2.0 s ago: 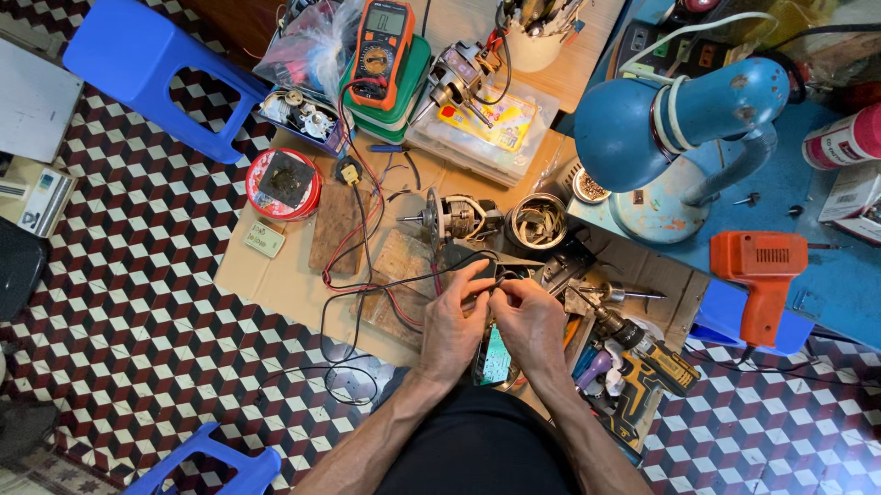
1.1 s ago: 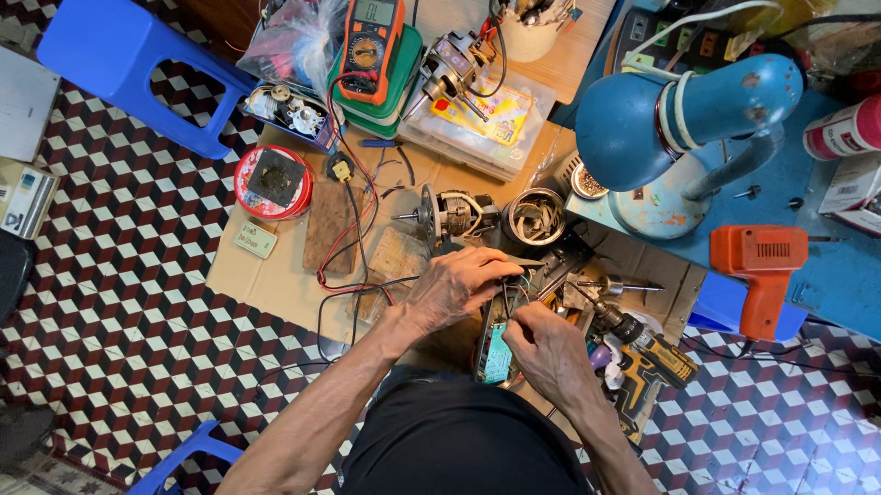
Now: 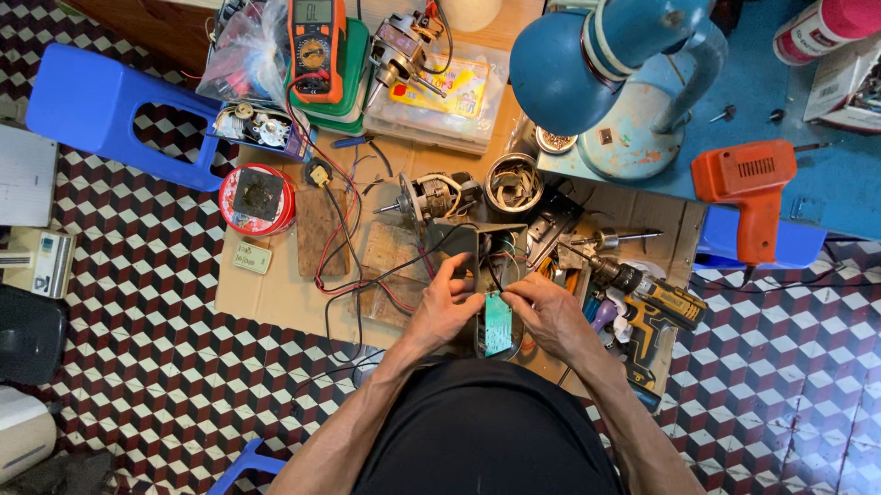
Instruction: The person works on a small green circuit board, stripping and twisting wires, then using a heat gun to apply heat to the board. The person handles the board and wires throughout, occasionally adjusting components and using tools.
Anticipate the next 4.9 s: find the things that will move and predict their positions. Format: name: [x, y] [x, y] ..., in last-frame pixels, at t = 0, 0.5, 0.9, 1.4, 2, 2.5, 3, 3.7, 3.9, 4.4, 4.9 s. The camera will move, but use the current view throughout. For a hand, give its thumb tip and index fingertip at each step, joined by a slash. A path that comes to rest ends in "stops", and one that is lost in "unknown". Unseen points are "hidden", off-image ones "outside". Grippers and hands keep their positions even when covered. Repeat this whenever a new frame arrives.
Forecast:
grey plastic housing with green circuit board and wires: [494, 294] [494, 290] [499, 295] [485, 312] [486, 302] [488, 295] [490, 297] [493, 304] [493, 305] [498, 311] [500, 318]
left hand: [482, 296]/[467, 253] [468, 289]/[457, 247] [474, 294]/[462, 255] [474, 311]/[459, 275] [474, 219]/[481, 235] [472, 212]/[481, 226] [469, 209]/[480, 224] [479, 224]/[485, 238] [479, 225]/[481, 242] [486, 255]/[486, 241] [482, 238]/[485, 254]
right hand: [507, 297]/[506, 296] [545, 294]/[534, 287] [542, 284]/[530, 275] [471, 279]/[478, 250] [471, 275]/[478, 245] [492, 282]/[494, 284] [499, 298]/[502, 297] [488, 269]/[493, 252] [487, 274]/[491, 258] [493, 277]/[492, 282] [493, 290]/[499, 270]

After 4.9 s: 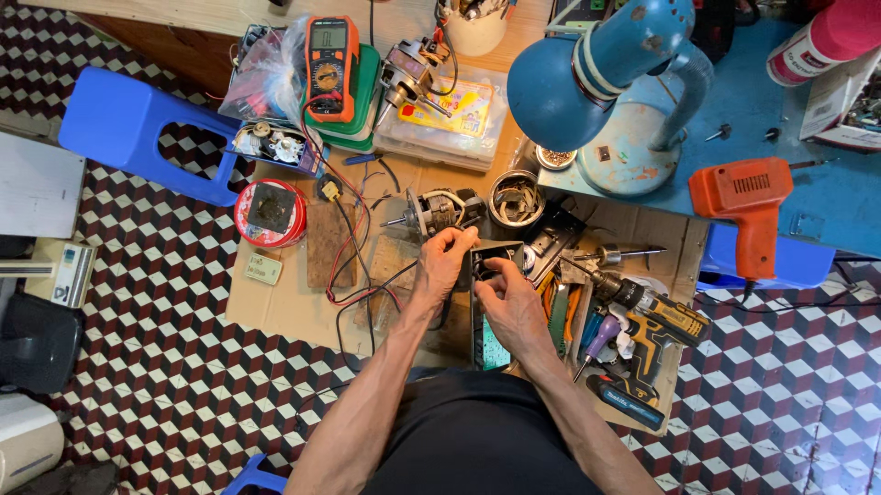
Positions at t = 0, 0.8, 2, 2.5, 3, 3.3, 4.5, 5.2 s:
grey plastic housing with green circuit board and wires: [486, 311] [483, 312] [485, 305] [491, 302] [502, 207] [486, 195] [520, 191] [505, 178]
left hand: [470, 232]/[474, 248] [469, 231]/[474, 247] [477, 291]/[461, 266] [481, 297]/[464, 264] [483, 223]/[452, 202] [464, 214]/[434, 191] [493, 162]/[491, 155] [461, 157]/[470, 149]
right hand: [478, 282]/[486, 263] [469, 275]/[482, 277] [489, 288]/[493, 283] [500, 265]/[501, 255] [584, 245]/[606, 240] [549, 220]/[549, 201] [586, 206]/[583, 188] [579, 161]/[570, 143]

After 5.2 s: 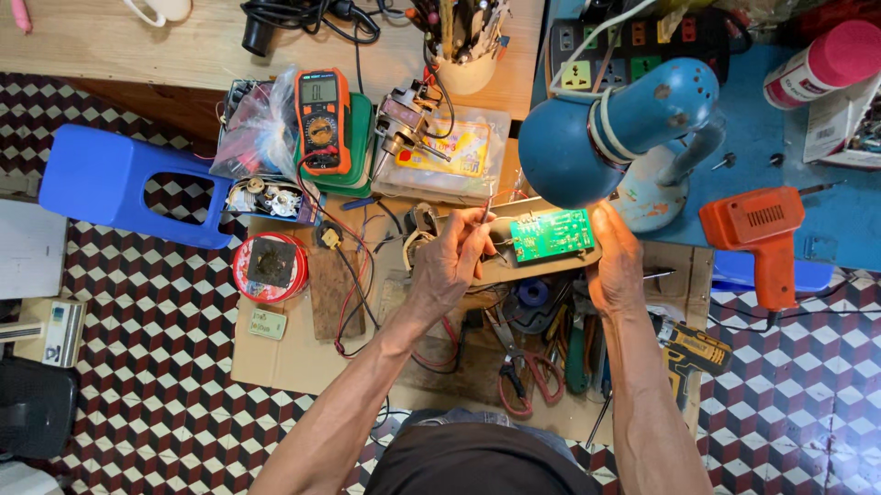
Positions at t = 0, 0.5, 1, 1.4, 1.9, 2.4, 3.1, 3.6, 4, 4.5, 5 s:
grey plastic housing with green circuit board and wires: [526, 241] [540, 263] [546, 305] [527, 314] [506, 293] [503, 343] [526, 417] [508, 431] [524, 409] [571, 404] [490, 345]
electric motor with round grey flange: [420, 234] [420, 234] [420, 234] [420, 234] [420, 234] [447, 272] [452, 300] [451, 310] [467, 313] [491, 316] [442, 243]
round metal motor casing with coils: [522, 234] [522, 234] [522, 234] [522, 234] [522, 234] [522, 234] [522, 234] [522, 234] [522, 234] [501, 231] [463, 232]
left hand: [481, 230]/[489, 218] [522, 237]/[522, 227] [532, 241]/[531, 230] [539, 266]/[536, 254] [398, 279]/[409, 265] [446, 256]/[440, 233] [458, 277]/[448, 286] [449, 278]/[464, 283] [473, 243]/[476, 262] [476, 226]/[469, 231] [390, 200]/[413, 221]
right hand: [600, 215]/[587, 194] [611, 230]/[612, 213] [608, 292]/[614, 282] [505, 334]/[546, 258] [478, 309]/[514, 243] [472, 368]/[492, 281] [496, 477]/[455, 424] [451, 476]/[397, 456] [478, 430]/[434, 382] [539, 399]/[512, 377] [449, 398]/[427, 327]

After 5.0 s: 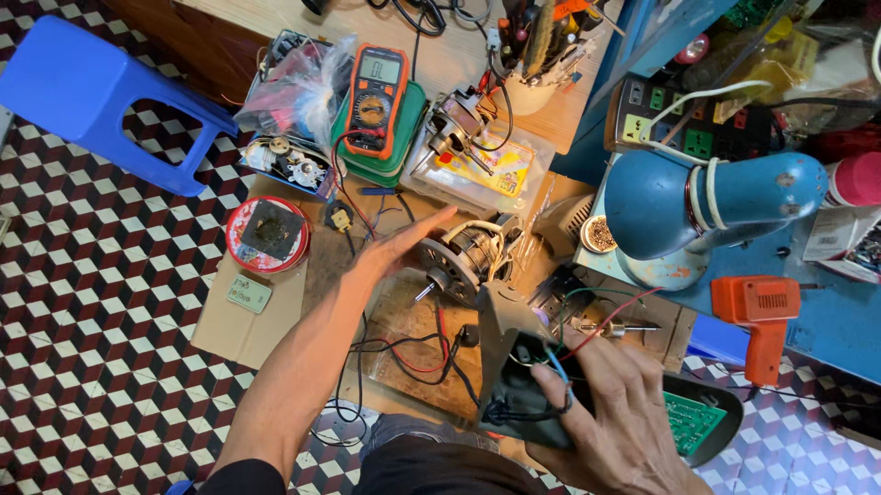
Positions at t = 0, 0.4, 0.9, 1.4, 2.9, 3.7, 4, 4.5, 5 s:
grey plastic housing with green circuit board and wires: [592, 395] [520, 338] [509, 308] [525, 316] [603, 297] [619, 290] [635, 299] [610, 305] [635, 300]
electric motor with round grey flange: [465, 260] [420, 236] [432, 247] [451, 258] stops
round metal motor casing with coils: [510, 259] [485, 254] [485, 254] hidden hidden hidden hidden hidden hidden
left hand: [448, 210]/[456, 235] [393, 202]/[407, 218] [416, 204]/[414, 207] [443, 307]/[437, 270] [541, 318]/[514, 286] [569, 312]/[533, 280] [577, 320]/[540, 287] [541, 312]/[526, 290] [577, 309]/[550, 284]
right hand: [521, 435]/[541, 366] [470, 388]/[454, 317] [464, 346]/[435, 292] [471, 361]/[458, 284] [694, 293]/[662, 277] [572, 299]/[568, 296] [639, 351]/[622, 337] [633, 321]/[625, 315] [654, 337]/[642, 326]

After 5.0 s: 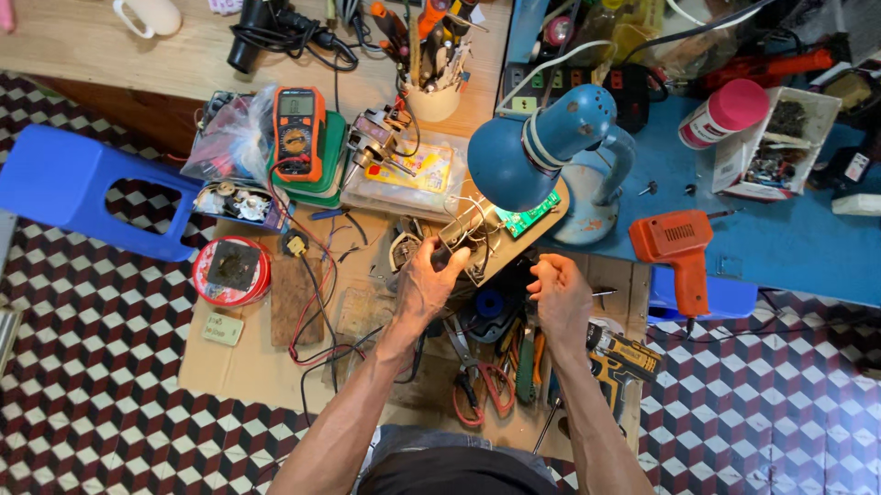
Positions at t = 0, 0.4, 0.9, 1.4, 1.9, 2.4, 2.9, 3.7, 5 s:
left hand: [465, 251]/[448, 239] [494, 257]/[484, 251] [508, 268]/[509, 257] [520, 253]/[517, 242] [505, 241]/[507, 239] [493, 238]/[491, 232] [491, 243]/[491, 233] [499, 246]/[493, 247] [509, 243]/[501, 253]
right hand: [544, 265]/[538, 261] [533, 247]/[522, 240] [538, 251]/[528, 240] [531, 240]/[525, 237] [529, 241]/[530, 240] [516, 257]/[511, 255] [527, 262]/[519, 261] [543, 248]/[534, 257] [522, 257]/[523, 253]

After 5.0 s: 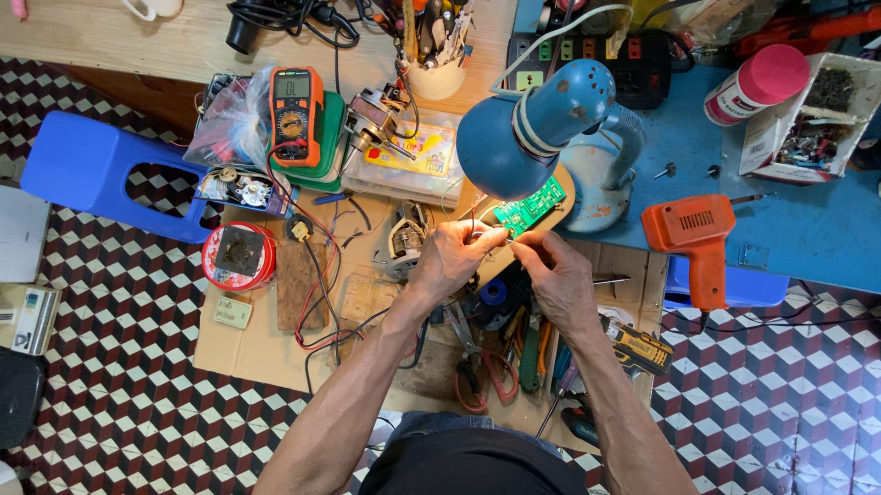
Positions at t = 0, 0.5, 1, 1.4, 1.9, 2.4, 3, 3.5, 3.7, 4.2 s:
red-handled scissors: [476, 357] [476, 357] [479, 368] [473, 385] [468, 413] [474, 394] [483, 411] [446, 369] [441, 349] [441, 349]
left hand: [503, 232]/[496, 242] [493, 249]/[494, 253] [474, 262]/[476, 260] [468, 280]/[474, 279] [478, 311]/[484, 306] [484, 325]/[494, 318] [480, 325]/[489, 318] [451, 281]/[456, 270] [450, 285]/[454, 282] [449, 284]/[454, 279]
right hand: [516, 247]/[518, 243] [641, 304]/[628, 299] [481, 397]/[496, 372] [468, 411]/[488, 400] [446, 401]/[469, 404] [455, 373]/[486, 377] [467, 394]/[472, 405] [437, 392]/[473, 368] [491, 375]/[506, 362] [501, 361]/[509, 357]

